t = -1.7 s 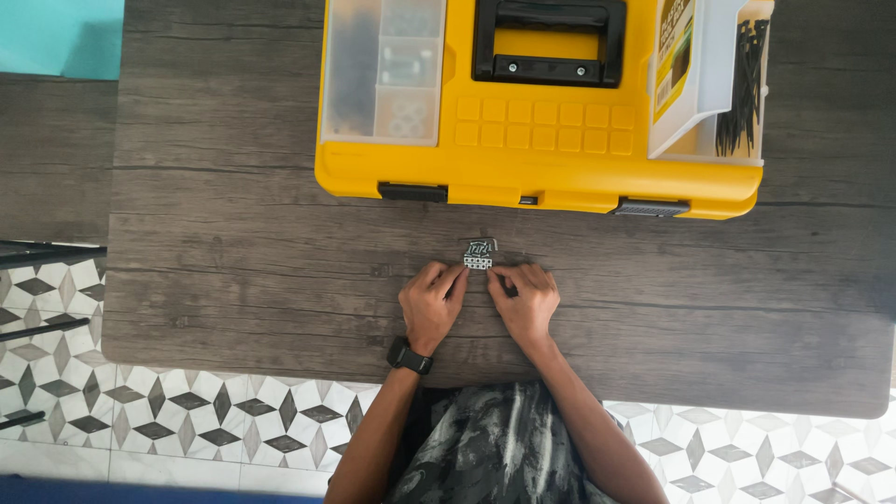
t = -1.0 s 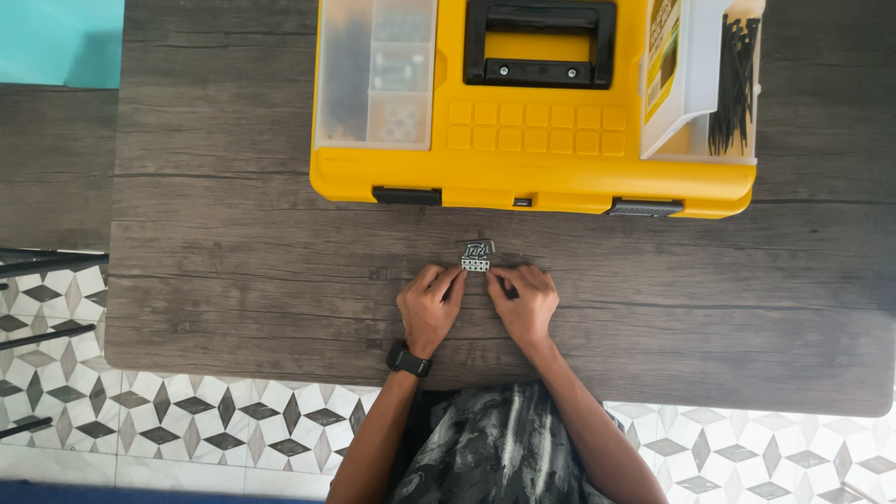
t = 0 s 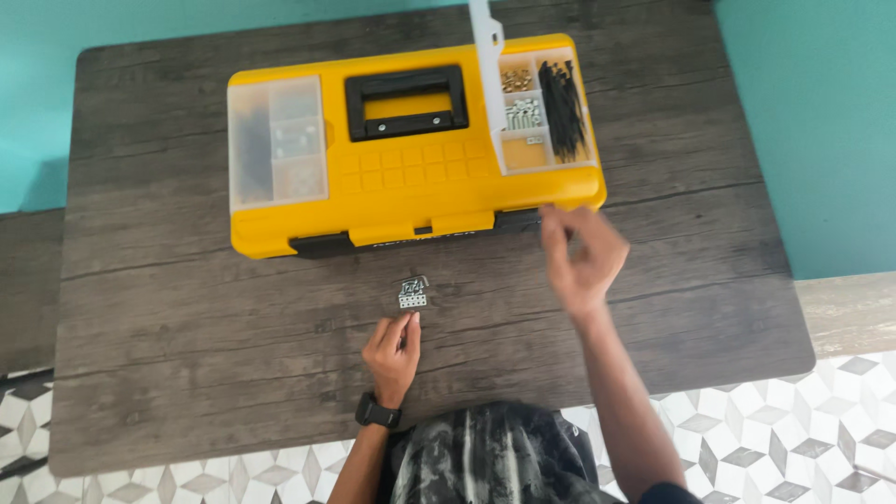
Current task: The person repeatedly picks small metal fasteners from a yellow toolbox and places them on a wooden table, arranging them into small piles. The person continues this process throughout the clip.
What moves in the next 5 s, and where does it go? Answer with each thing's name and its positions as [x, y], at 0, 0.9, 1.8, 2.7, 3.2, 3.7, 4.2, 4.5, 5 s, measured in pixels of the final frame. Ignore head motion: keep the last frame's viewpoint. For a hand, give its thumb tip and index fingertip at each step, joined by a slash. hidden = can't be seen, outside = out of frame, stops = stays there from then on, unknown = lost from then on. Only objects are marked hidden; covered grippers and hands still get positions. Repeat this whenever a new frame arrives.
small silver nut: [531, 140] hidden hidden hidden [471, 277] [462, 292] [413, 283] [404, 291] [410, 296]
left hand: [416, 317]/[410, 313] [469, 311]/[466, 306] [470, 306]/[467, 302] [464, 306]/[463, 301] [462, 301]/[458, 283] [457, 295]/[461, 283] [411, 291]/[409, 280] [404, 296]/[400, 286] [410, 302]/[404, 294]
right hand: [551, 214]/[546, 212] [545, 139]/[545, 141] [546, 131]/[552, 134] [548, 132]/[556, 137] [478, 274]/[479, 276] [470, 290]/[463, 294] [568, 140]/[570, 134] [555, 145]/[551, 146] [529, 158]/[546, 142]

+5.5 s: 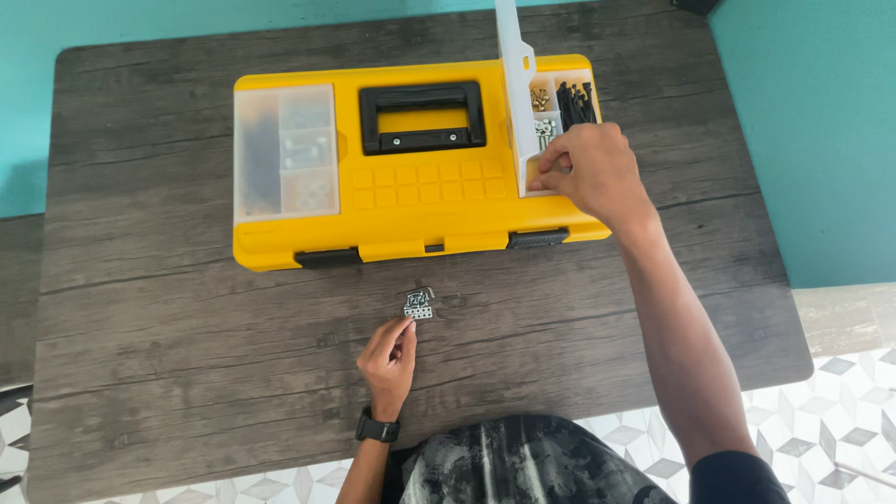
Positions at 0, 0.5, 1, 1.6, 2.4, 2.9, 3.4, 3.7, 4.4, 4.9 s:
right hand: [536, 185]/[545, 163] [529, 174]/[531, 161] [532, 186]/[534, 168] [558, 191]/[563, 191] [479, 296]/[479, 289] [478, 298]/[478, 291] [477, 300]/[477, 293] [477, 300]/[477, 294] [415, 317]/[414, 308] [439, 309]/[436, 301]

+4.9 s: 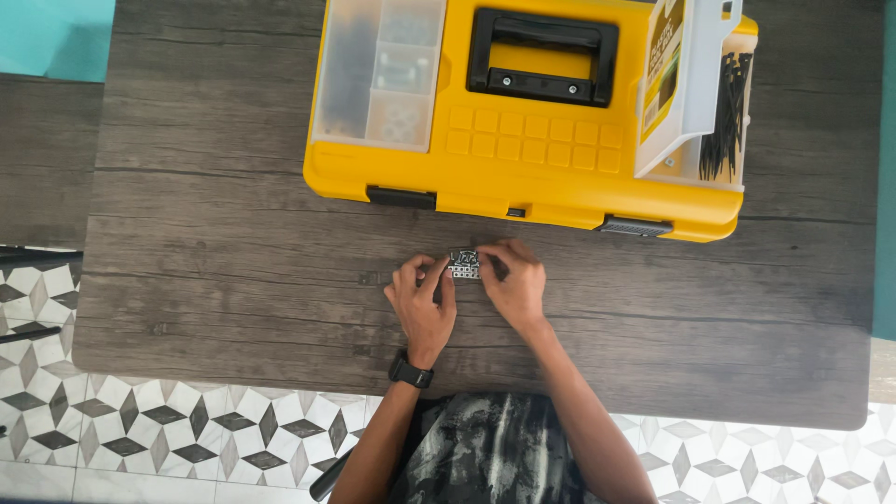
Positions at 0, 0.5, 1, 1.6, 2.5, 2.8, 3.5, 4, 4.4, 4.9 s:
small silver nut: [669, 161] [669, 161] [669, 161] [669, 161] hidden hidden [507, 303] [461, 305] [448, 298] [449, 293]
left hand: [450, 274]/[448, 257] [453, 274]/[451, 256] [450, 276]/[452, 257] [447, 278]/[451, 258] [429, 272]/[432, 258] [425, 272]/[428, 260] [500, 308]/[505, 296] [453, 314]/[457, 305] [441, 307]/[438, 295] [446, 304]/[443, 295]
right hand: [483, 257]/[482, 247] [503, 268]/[500, 259] [502, 270]/[500, 262] [507, 275]/[505, 266] [667, 159]/[682, 145] [679, 146]/[678, 142] [510, 306]/[503, 305] [488, 311]/[478, 307] [495, 295]/[495, 289] [489, 298]/[490, 292]

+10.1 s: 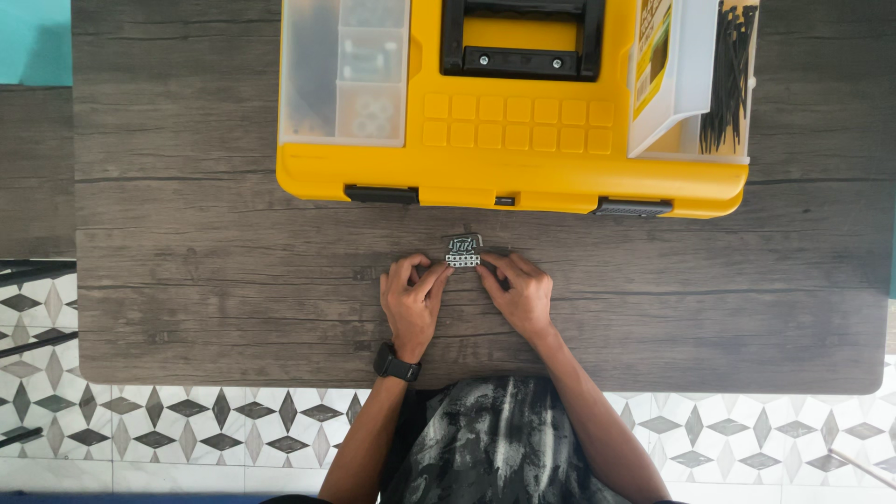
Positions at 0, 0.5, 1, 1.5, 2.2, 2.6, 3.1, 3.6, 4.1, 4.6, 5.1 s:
left hand: [449, 273]/[446, 264] [452, 276]/[444, 269] [452, 275]/[443, 270] [451, 274]/[444, 269] [451, 274]/[444, 269] [450, 272]/[444, 267] [449, 273]/[442, 259] [450, 272]/[443, 261] [442, 253]/[436, 246] [486, 191]/[473, 163] [485, 161]/[476, 118]
right hand: [481, 269]/[484, 254] [468, 285]/[472, 277] [485, 268]/[487, 258] [485, 268]/[487, 259] [484, 268]/[484, 258] [485, 267]/[483, 258] [485, 266]/[485, 259] [486, 267]/[485, 259] [501, 256]/[503, 245] [752, 93]/[764, 78] [681, 28]/outside

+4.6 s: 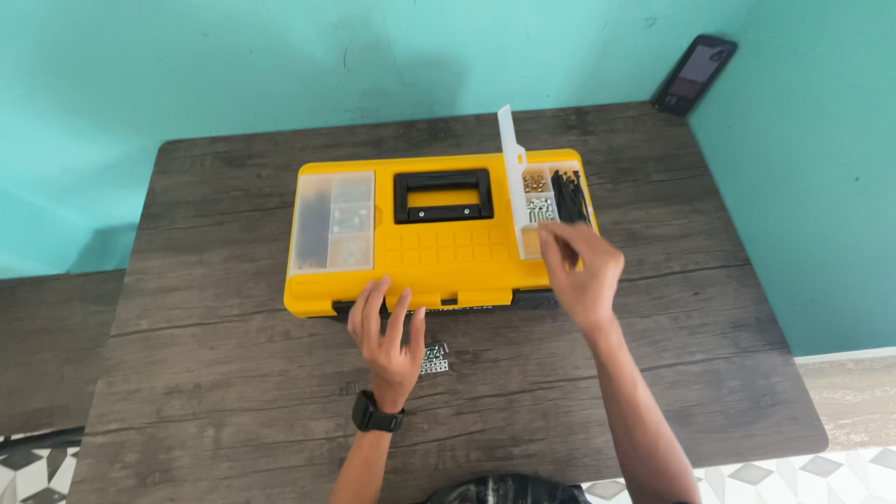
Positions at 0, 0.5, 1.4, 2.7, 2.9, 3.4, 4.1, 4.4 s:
silver bolt: hidden hidden [541, 195] [490, 371] [478, 379] [439, 362] [383, 359] [386, 356]
left hand: [421, 311]/[407, 292] [419, 293]/[410, 270] [415, 290]/[408, 268] [485, 388]/[483, 368] [481, 392]/[477, 376] [440, 376]/[438, 364] [385, 369]/[383, 363] [386, 366]/[386, 360]
right hand: [546, 236]/[547, 228] [514, 213]/[512, 200] [534, 196]/[536, 191] [494, 384]/[497, 369] [488, 398]/[484, 383] [531, 293]/[527, 289] [515, 200]/[524, 199] [510, 199]/[519, 195]

